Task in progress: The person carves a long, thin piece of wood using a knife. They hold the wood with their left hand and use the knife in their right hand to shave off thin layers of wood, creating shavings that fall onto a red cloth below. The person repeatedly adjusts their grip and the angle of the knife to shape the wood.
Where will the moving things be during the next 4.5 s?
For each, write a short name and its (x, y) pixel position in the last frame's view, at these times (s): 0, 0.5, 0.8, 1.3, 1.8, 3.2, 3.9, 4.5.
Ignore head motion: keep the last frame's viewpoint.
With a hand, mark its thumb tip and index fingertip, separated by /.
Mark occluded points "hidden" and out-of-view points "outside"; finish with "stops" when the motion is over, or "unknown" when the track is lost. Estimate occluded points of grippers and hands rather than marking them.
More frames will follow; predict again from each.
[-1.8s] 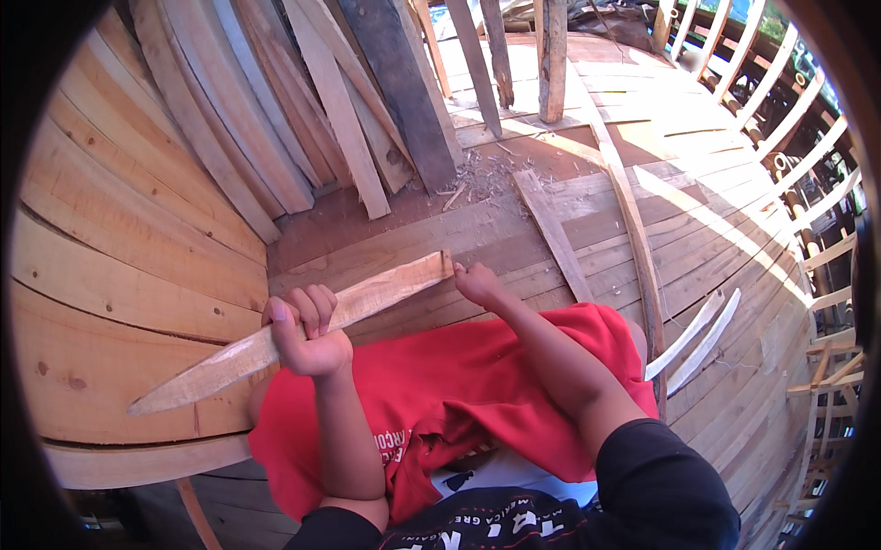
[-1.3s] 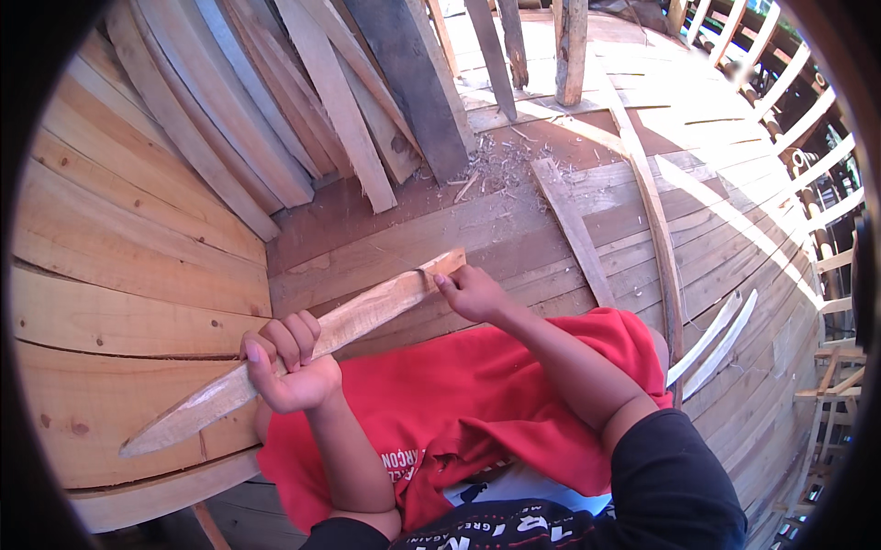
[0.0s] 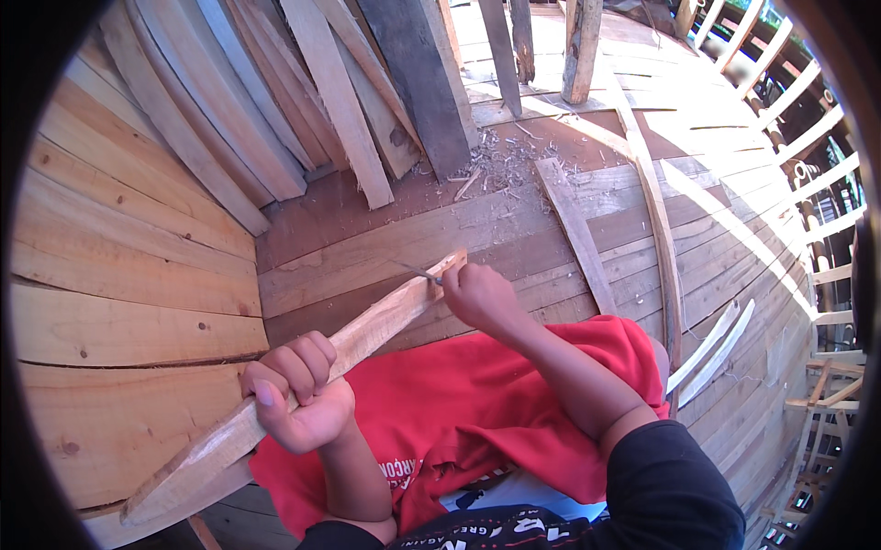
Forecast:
small steel knife with dark handle: (436, 280) (477, 259) (477, 263) (455, 266) (430, 283) (427, 284) (440, 277) (441, 275)
left hand: (259, 385)/(284, 396) (262, 381)/(288, 395) (253, 376)/(283, 393) (258, 386)/(283, 394) (260, 394)/(285, 401) (246, 376)/(276, 394) stops
right hand: (456, 270)/(464, 285) (480, 261)/(492, 271) (479, 259)/(488, 271) (468, 258)/(476, 275) (454, 269)/(465, 285) stops

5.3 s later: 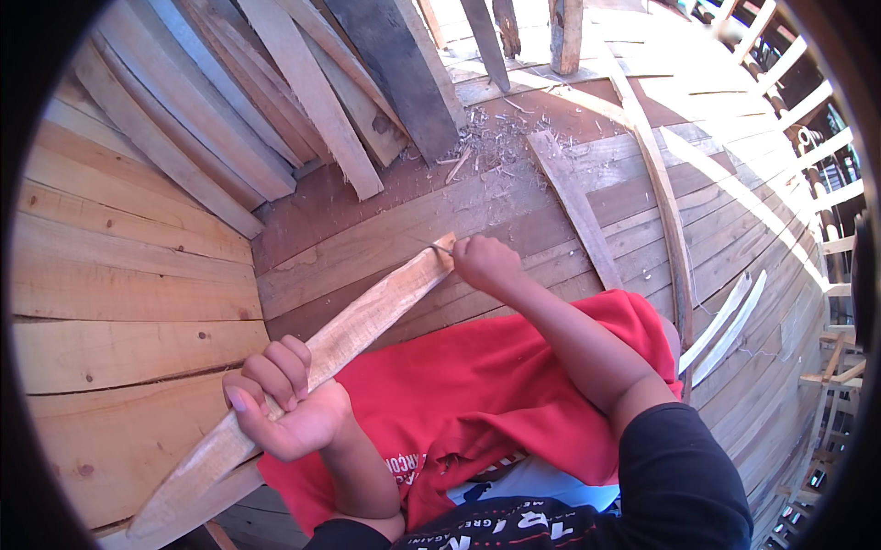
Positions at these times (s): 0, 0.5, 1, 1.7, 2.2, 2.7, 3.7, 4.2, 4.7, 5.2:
long tapered pale wood piece: (322, 357) (284, 392) (259, 378) (308, 413) (310, 382) (300, 368) (277, 394) (282, 391) (284, 388) (296, 381)
small steel knife with dark handle: (449, 252) (434, 254) (461, 251) (477, 258) (469, 256) (464, 257) (483, 256) (485, 252) (479, 258) (451, 264)
left hand: (229, 395)/(268, 411) (257, 398)/(281, 396) (260, 374)/(294, 368) (291, 384)/(316, 411) (254, 381)/(280, 405) (243, 373)/(267, 396) (274, 365)/(297, 396) (272, 364)/(293, 392) (258, 369)/(285, 397) (251, 371)/(281, 397)
right hand: (453, 247)/(464, 263) (444, 246)/(463, 259) (458, 256)/(468, 264) (484, 260)/(489, 289) (480, 255)/(489, 285) (473, 259)/(482, 287) (486, 259)/(497, 288) (488, 257)/(498, 284) (478, 262)/(493, 292) (457, 268)/(468, 303)

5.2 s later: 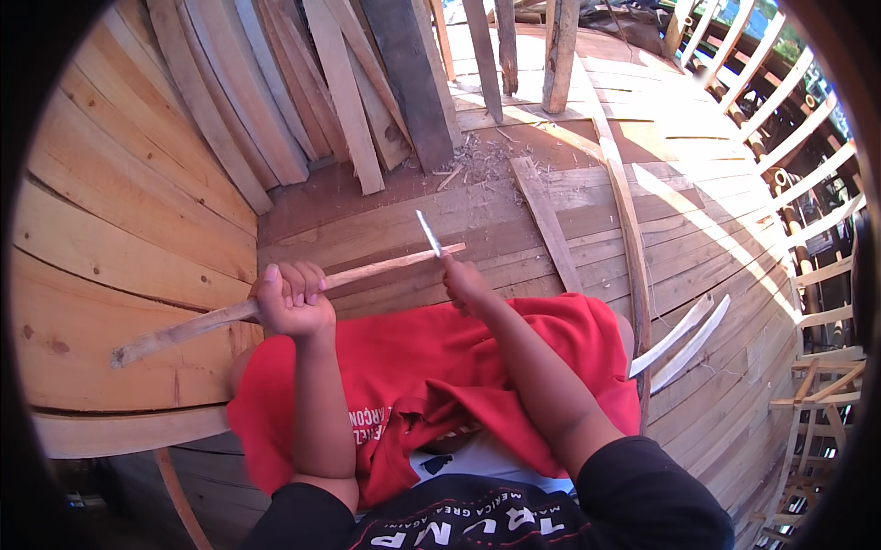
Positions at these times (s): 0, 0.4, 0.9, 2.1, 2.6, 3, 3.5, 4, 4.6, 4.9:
long tapered pale wood piece: (300, 291) (312, 290) (318, 292) (316, 273) stops
small steel knife with dark handle: (436, 249) (438, 244) (431, 246) (417, 234) (431, 231) (446, 225) (429, 229) (421, 234) (432, 230) (434, 227)
left hand: (267, 272)/(282, 306) (274, 270)/(290, 306) (278, 273)/(293, 312) (247, 268)/(264, 300) stops
right hand: (440, 254)/(446, 285) (442, 252)/(443, 280) (442, 250)/(445, 276) (434, 235)/(441, 267) (439, 232)/(442, 269) (439, 232)/(442, 269) (431, 233)/(440, 269) (428, 238)/(435, 275) (426, 237)/(432, 272) (432, 233)/(438, 268)

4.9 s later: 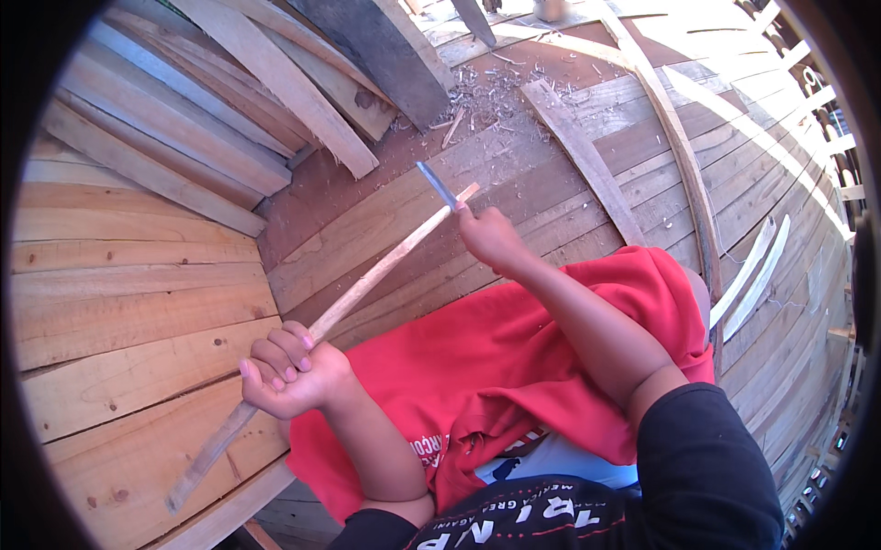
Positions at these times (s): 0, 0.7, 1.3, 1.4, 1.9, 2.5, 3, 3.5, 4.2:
small steel knife with dark handle: (452, 201) (437, 209) (430, 218) (417, 228) (419, 225) (426, 221) (417, 234) (417, 234) (443, 222)
right hand: (451, 212)/(469, 248) (440, 218)/(459, 264) (438, 218)/(457, 262) (434, 220)/(452, 263) (434, 222)/(451, 262) (437, 221)/(453, 262) (438, 220)/(453, 259) (430, 228)/(452, 269) (441, 230)/(458, 266)

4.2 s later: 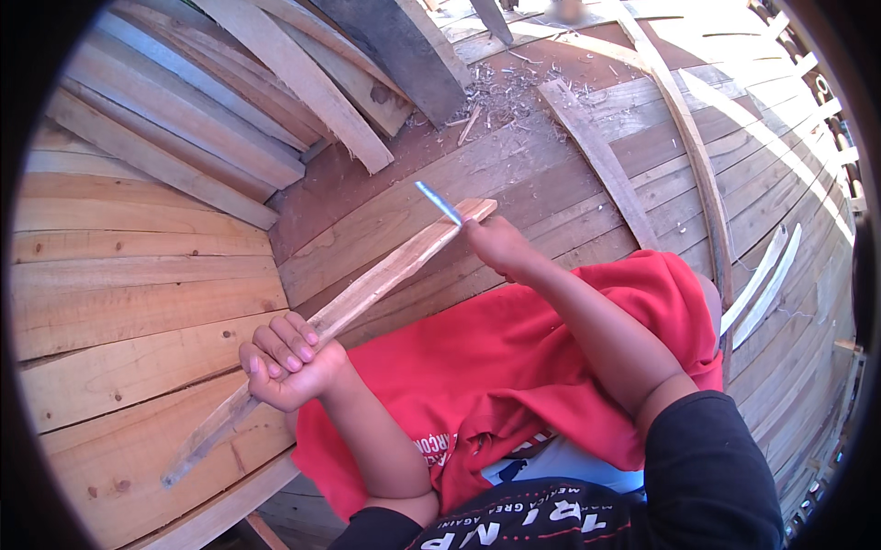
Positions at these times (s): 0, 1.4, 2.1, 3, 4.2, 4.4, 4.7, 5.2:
long tapered pale wood piece: (326, 323) (327, 329) (302, 360) (315, 384) (285, 434) (279, 434) (285, 438) (292, 433)
small steel knife with dark handle: (457, 219) (449, 218) (446, 245) (436, 260) (416, 279) (430, 259) (416, 266) (460, 231)
left hand: (249, 358)/(275, 372) (245, 356)/(277, 369) (271, 343)/(291, 360) (313, 334)/(331, 355) (222, 423)/(260, 434) (219, 420)/(261, 436) (231, 424)/(273, 435) (232, 416)/(278, 429)
right hand: (454, 226)/(471, 263) (438, 232)/(460, 276) (438, 258)/(462, 274) (451, 251)/(464, 272) (446, 260)/(464, 276) (451, 251)/(468, 266) (447, 253)/(464, 270) (472, 230)/(487, 245)

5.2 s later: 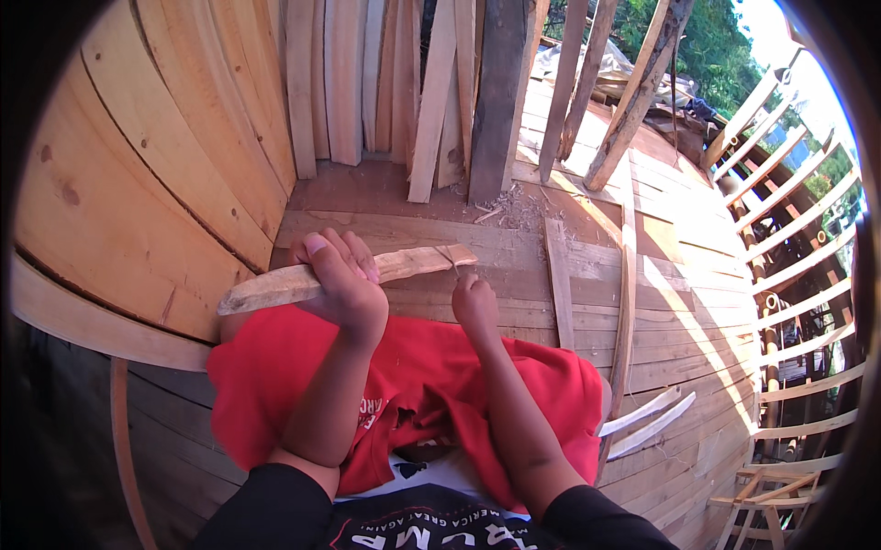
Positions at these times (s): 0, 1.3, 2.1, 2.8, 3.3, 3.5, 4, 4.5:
long tapered pale wood piece: (350, 272) (332, 259) (329, 257) (332, 257) (336, 258) (332, 253) (345, 251) (353, 257)
small steel knife with dark handle: (456, 268) (449, 353) (405, 332) (398, 326) (419, 326) (485, 319) (480, 257) (434, 252)
left hand: (315, 226)/(332, 265) (310, 216)/(322, 256) (303, 215)/(316, 256) (306, 216)/(318, 257) (301, 215)/(313, 256) (294, 212)/(305, 250) (345, 213)/(342, 241) (338, 227)/(342, 255)
right hand: (467, 270)/(464, 289) (459, 342)/(466, 337) (412, 345)/(391, 334) (399, 338)/(399, 334) (426, 344)/(430, 339) (493, 328)/(496, 327) (483, 270)/(482, 270) (446, 258)/(446, 280)

